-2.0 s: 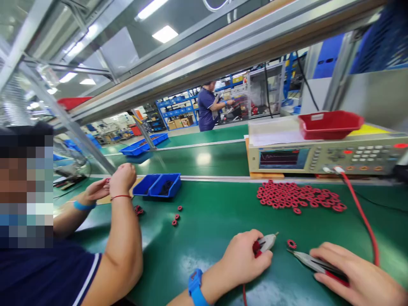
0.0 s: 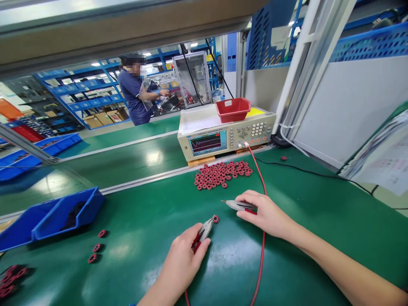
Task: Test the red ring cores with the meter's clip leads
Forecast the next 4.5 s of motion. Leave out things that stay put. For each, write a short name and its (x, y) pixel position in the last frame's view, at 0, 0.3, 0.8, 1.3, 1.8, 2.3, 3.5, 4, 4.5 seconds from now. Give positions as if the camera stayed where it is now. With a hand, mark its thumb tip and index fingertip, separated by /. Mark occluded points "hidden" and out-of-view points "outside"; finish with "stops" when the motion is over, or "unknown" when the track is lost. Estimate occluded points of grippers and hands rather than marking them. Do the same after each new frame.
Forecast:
test clip with black lead: (241, 206) (240, 212) (238, 218) (238, 218) (238, 219) (237, 215) (233, 210) stops
right hand: (239, 213)/(235, 206) (238, 218)/(232, 213) (236, 225)/(230, 220) (235, 225)/(230, 219) (235, 225)/(230, 219) (234, 221)/(228, 216) (229, 218)/(225, 210) (227, 217)/(221, 209) (227, 218)/(222, 212)

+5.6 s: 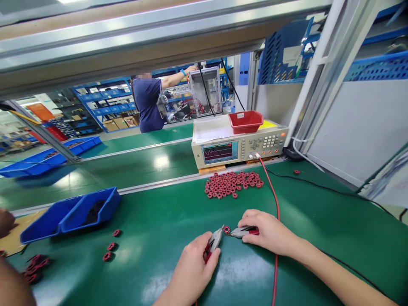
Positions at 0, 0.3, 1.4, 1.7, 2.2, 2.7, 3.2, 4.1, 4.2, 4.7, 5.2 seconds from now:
test clip with red lead: (215, 241) (215, 241) (173, 245) (207, 227) (208, 227) (186, 213) (182, 216) stops
test clip with black lead: (245, 231) (245, 231) (246, 232) (252, 215) (249, 198) (257, 197) (262, 202) stops
red ring core: (227, 230) (227, 229) (138, 236) stops
red ring core: (235, 196) (235, 196) (235, 196) (235, 196) (235, 196) (235, 196) (217, 224) (212, 235) (215, 235) (208, 230) (211, 233)
left hand: (216, 249)/(218, 240) (216, 248)/(218, 238) (171, 256)/(173, 253) (207, 235)/(209, 231) (207, 232)/(208, 225) (190, 217)/(190, 207) (205, 230)/(206, 224) (214, 240)/(213, 233) (214, 241)/(213, 235) (206, 229)/(208, 227) (210, 232)/(212, 232)
right hand: (244, 238)/(239, 233) (244, 237)/(238, 231) (245, 236)/(239, 233) (254, 218)/(247, 215) (249, 201)/(245, 199) (256, 205)/(249, 196) (213, 232)/(211, 228) (212, 234)/(213, 237) (212, 235)/(213, 237) (217, 217)/(221, 224) (212, 227)/(213, 231)

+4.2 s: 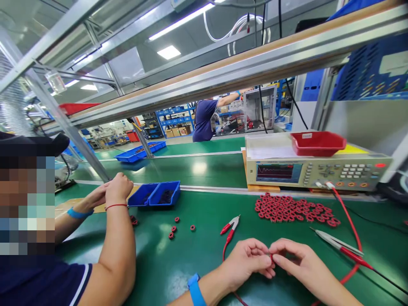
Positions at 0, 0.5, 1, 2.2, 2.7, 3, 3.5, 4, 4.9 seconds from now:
red ring core: (271, 257) (262, 247) (267, 252) (263, 247) (265, 250) stops
left hand: (274, 261)/(269, 255) (264, 245)/(263, 245) (268, 249)/(268, 252) (265, 245)/(262, 246) (268, 249)/(265, 250) (268, 250)/(266, 251) (270, 253)/(267, 245) (272, 259)/(267, 247) (267, 250)/(268, 244)
right hand: (270, 255)/(268, 257) (276, 237)/(279, 247) (270, 246)/(270, 251) (277, 255)/(276, 261) (278, 251)/(276, 255) (277, 254)/(269, 244) (274, 250)/(272, 252) stops

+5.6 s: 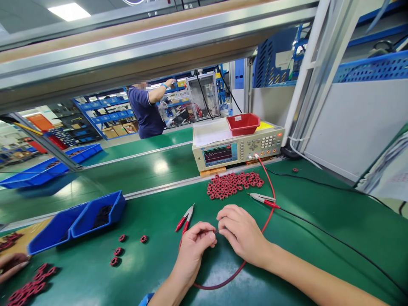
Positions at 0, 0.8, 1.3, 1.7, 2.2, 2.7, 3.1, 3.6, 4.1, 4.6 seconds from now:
left hand: (216, 234)/(213, 229) (212, 230)/(212, 225) (213, 229)/(212, 225) (214, 228)/(214, 225) (216, 230)/(215, 225) (214, 229)/(212, 223) (212, 227)/(211, 222) (218, 231)/(216, 225) (217, 229)/(217, 226) (216, 228)/(216, 221)
right hand: (223, 229)/(220, 235) (220, 229)/(220, 229) (222, 234)/(221, 240) (224, 223)/(220, 220) (220, 222)/(222, 232) (220, 230)/(218, 230) (225, 222)/(224, 227) (219, 228)/(220, 232) (223, 228)/(222, 233) (221, 239)/(216, 225)

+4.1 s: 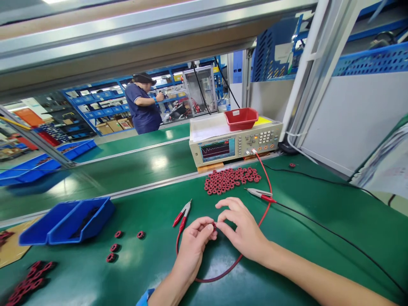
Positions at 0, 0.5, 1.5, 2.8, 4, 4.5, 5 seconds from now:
test clip with red lead: (184, 212) (184, 212) (184, 212) (184, 212) (183, 211) (214, 223) (216, 224)
red ring core: (213, 225) (212, 227) (212, 223) (212, 222) (226, 216) stops
left hand: (214, 224)/(214, 221) (213, 223)/(213, 216) (212, 221)/(211, 218) (213, 225)/(209, 219) (188, 214)/(186, 217) (216, 231)/(217, 222) (218, 230)/(218, 221)
right hand: (219, 223)/(219, 228) (218, 234)/(213, 221) (223, 222)/(220, 219) (216, 223)/(217, 227) (234, 212)/(228, 203) (256, 198)/(258, 193) (262, 197)/(261, 196)

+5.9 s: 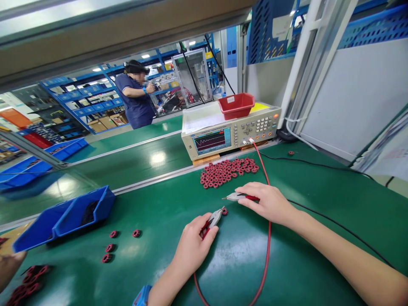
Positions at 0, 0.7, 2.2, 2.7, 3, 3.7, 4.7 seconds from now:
test clip with black lead: (242, 198) (239, 200) (239, 200) (248, 202) (247, 203) (247, 204) (242, 207)
right hand: (241, 199)/(235, 194) (238, 201)/(232, 196) (237, 203)/(232, 199) (245, 205)/(241, 204) (244, 206)/(240, 206) (243, 205)/(241, 206) (240, 210)/(235, 207)

